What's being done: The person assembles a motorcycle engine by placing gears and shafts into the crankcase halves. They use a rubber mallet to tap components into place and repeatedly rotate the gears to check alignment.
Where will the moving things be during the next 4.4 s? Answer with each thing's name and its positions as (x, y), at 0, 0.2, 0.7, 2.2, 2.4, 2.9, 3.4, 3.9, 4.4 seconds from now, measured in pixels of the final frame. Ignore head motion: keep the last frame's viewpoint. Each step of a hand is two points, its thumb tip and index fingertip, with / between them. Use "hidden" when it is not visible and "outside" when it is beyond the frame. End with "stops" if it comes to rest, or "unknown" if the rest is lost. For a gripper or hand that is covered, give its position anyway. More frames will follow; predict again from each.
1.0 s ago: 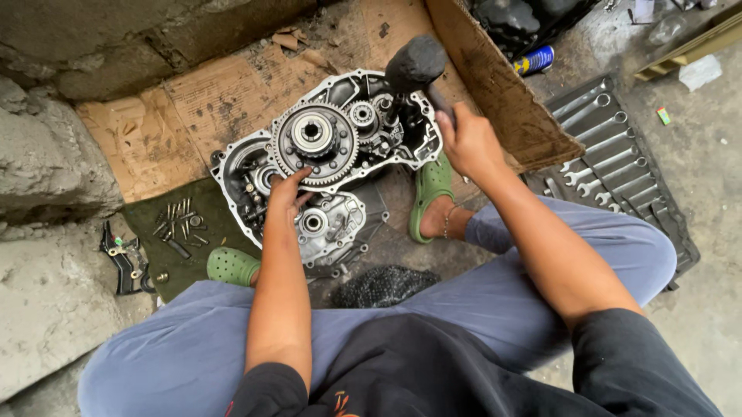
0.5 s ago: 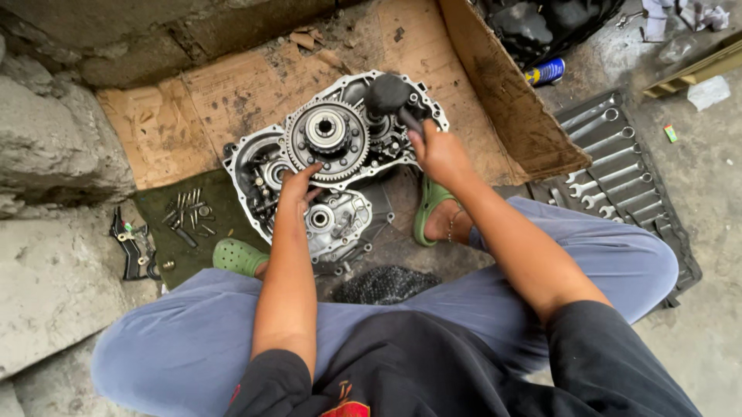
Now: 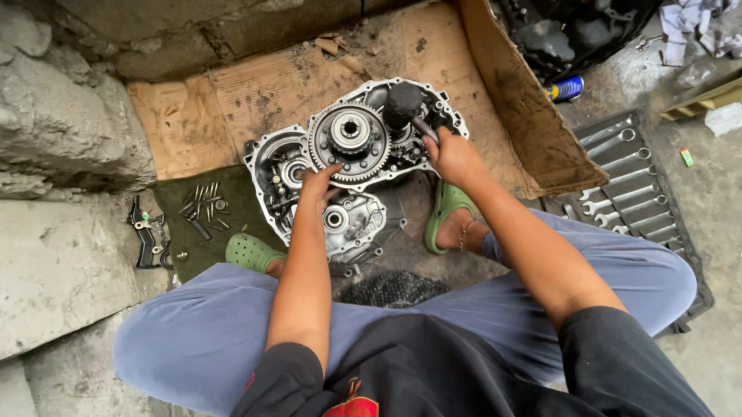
black rubber mallet: (410, 111) (413, 111) (360, 126) (469, 91) (459, 92) (447, 102) (509, 117) hidden hidden
crankcase half with large gear and shafts: (387, 134) (388, 133) (387, 134) (382, 150) (381, 147) (381, 145) (380, 143) (378, 142) (383, 135)
left hand: (343, 161)/(324, 161) (342, 161)/(320, 161) (342, 159)/(321, 158) (338, 183)/(321, 181) (340, 184)/(323, 181) (339, 182)/(321, 171) (336, 179)/(316, 167) (324, 174)/(324, 168) (329, 161)/(331, 159)
right hand: (425, 138)/(439, 141) (426, 134)/(440, 139) (385, 155)/(397, 155) (478, 113)/(483, 112) (476, 116)/(482, 118) (468, 122)/(476, 124) (520, 142)/(519, 150) (528, 301)/(523, 310) (551, 296)/(549, 307)

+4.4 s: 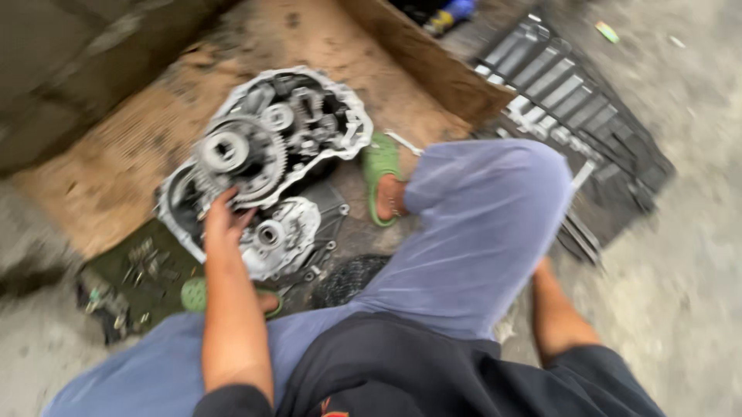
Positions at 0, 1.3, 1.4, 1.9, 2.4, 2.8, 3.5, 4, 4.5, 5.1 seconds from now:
crankcase half with large gear and shafts: (279, 133) (283, 130) (285, 127) (290, 128) (294, 125) (285, 129) (316, 112) (316, 98) (305, 93) (294, 82)
left hand: (234, 183)/(238, 178) (223, 152)/(224, 153) (222, 152)/(225, 153) (177, 237)/(173, 247) (170, 232)/(153, 245) (197, 143)/(211, 146) (250, 45)/(228, 66) (273, 9)/(250, 21) (234, 13)/(210, 27) (295, 134)/(279, 135)
right hand: (507, 225)/(510, 236) (350, 97)/(365, 101) (352, 99)/(366, 106) (351, 99)/(364, 102) (354, 97)/(367, 104) (355, 100)/(362, 97) (392, 130)/(391, 140) (380, 149)/(378, 157) (377, 130)/(375, 139) (365, 110)/(373, 122)

